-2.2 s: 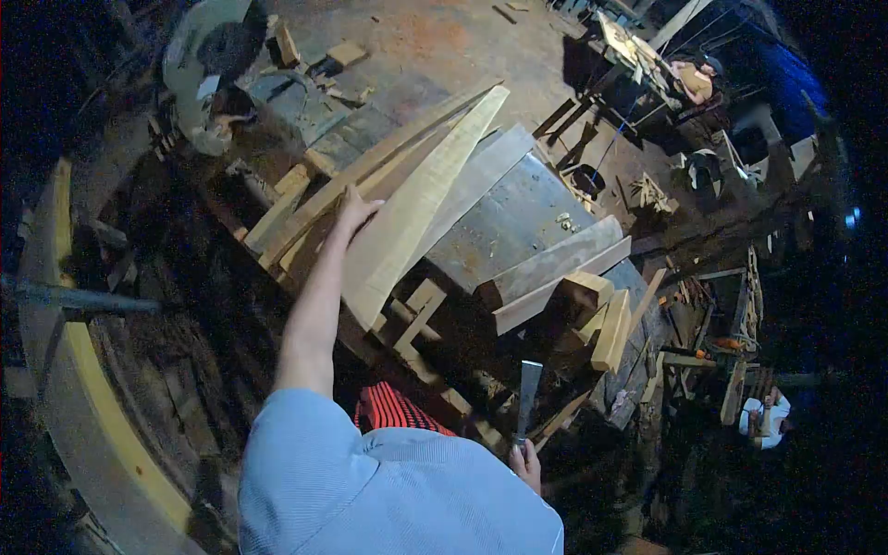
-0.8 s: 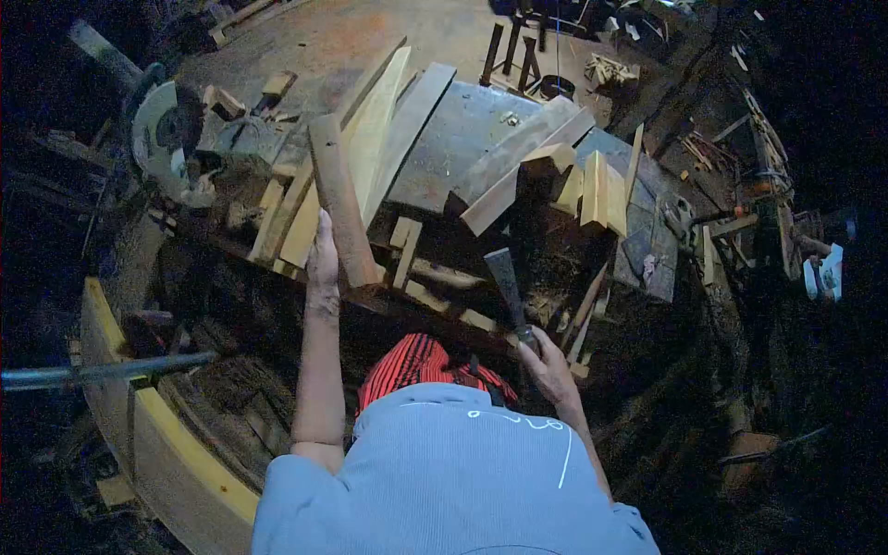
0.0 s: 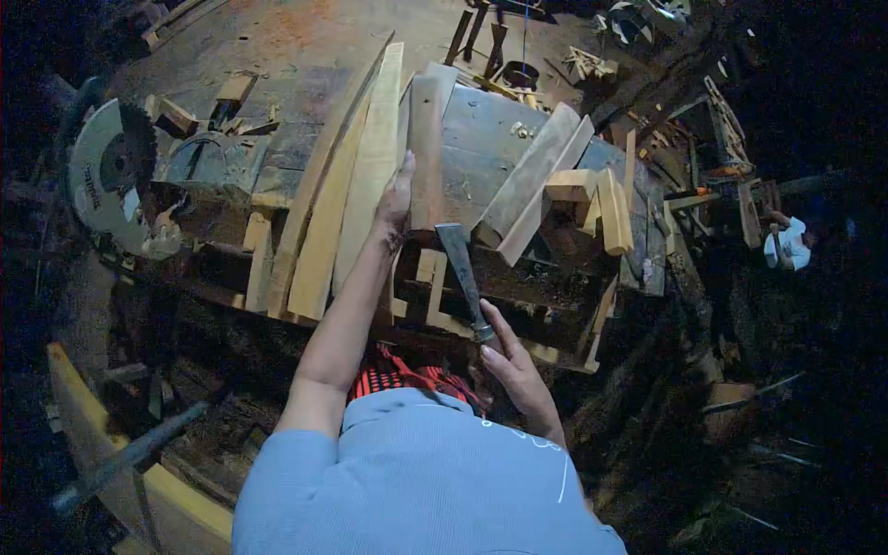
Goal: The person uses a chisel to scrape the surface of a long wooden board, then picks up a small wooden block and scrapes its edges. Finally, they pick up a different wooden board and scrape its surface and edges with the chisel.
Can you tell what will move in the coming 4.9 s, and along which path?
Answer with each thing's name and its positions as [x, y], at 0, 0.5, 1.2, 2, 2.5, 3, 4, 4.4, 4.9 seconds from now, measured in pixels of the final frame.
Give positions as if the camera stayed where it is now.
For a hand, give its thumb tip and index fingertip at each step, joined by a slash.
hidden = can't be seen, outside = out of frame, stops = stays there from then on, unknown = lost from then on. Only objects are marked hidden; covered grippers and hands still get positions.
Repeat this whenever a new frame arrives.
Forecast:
wide metal chisel: [470, 298] [441, 263] [440, 218] [471, 236] [406, 268] [394, 258] [449, 225] [501, 201] [417, 264]
reddish-brown wooden block: [426, 155] [444, 146] [426, 157] [388, 176] [380, 129] [389, 135] [410, 207] [415, 220] [387, 152]
left hand: [415, 146]/[418, 148] [428, 148]/[449, 162] [403, 160]/[420, 167] [380, 173]/[407, 195] [366, 130]/[402, 144] [364, 138]/[405, 144] [391, 188]/[410, 190] [387, 212]/[406, 211] [366, 145]/[401, 161]
right hand: [484, 351]/[490, 303] [439, 312]/[455, 274] [438, 257]/[455, 226] [465, 270]/[485, 241] [404, 318]/[422, 274] [389, 304]/[409, 265] [446, 256]/[462, 222] [501, 211]/[508, 190] [421, 316]/[438, 272]

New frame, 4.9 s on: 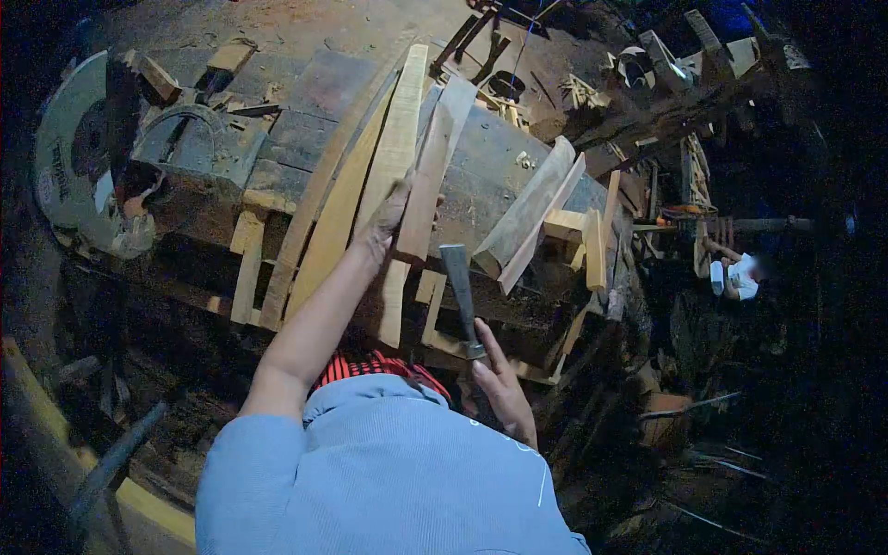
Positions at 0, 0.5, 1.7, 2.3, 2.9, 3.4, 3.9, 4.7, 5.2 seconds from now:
wide metal chisel: [466, 312] [450, 307] [524, 253] [458, 305] [465, 311] [503, 291] [544, 269] [531, 305] [469, 330]
reddish-brown wooden block: [426, 180] [444, 186] [445, 266] [433, 160] [469, 174] [481, 252] [487, 276] [484, 228] [469, 189]
left hand: [407, 169]/[435, 191] [424, 176]/[450, 196] [431, 261]/[446, 261] [416, 149]/[429, 157] [460, 162]/[455, 159] [476, 237]/[479, 230] [486, 266]/[483, 253] [486, 225]/[486, 232] [453, 186]/[471, 191]
right hand: [474, 364]/[482, 320] [456, 354]/[465, 311] [531, 263]/[529, 240] [462, 362]/[470, 320] [466, 357]/[478, 320] [505, 315]/[509, 288] [549, 281]/[545, 264] [534, 326]/[533, 303] [476, 376]/[482, 337]

